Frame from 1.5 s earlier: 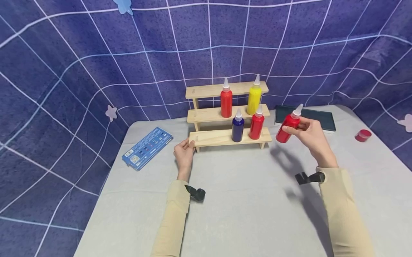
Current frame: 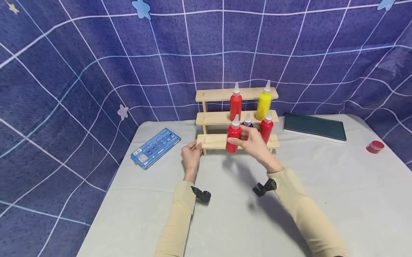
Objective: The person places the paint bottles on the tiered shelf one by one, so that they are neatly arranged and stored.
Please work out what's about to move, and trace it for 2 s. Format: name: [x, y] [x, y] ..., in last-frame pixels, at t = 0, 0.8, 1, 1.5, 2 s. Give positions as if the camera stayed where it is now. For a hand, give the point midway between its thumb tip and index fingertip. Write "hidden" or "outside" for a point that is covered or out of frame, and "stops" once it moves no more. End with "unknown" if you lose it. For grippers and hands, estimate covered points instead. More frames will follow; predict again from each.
red paint bottle with white nozzle: [234, 136] [221, 133] stops
right hand: [225, 136] [213, 131] [212, 131] [214, 125] unknown

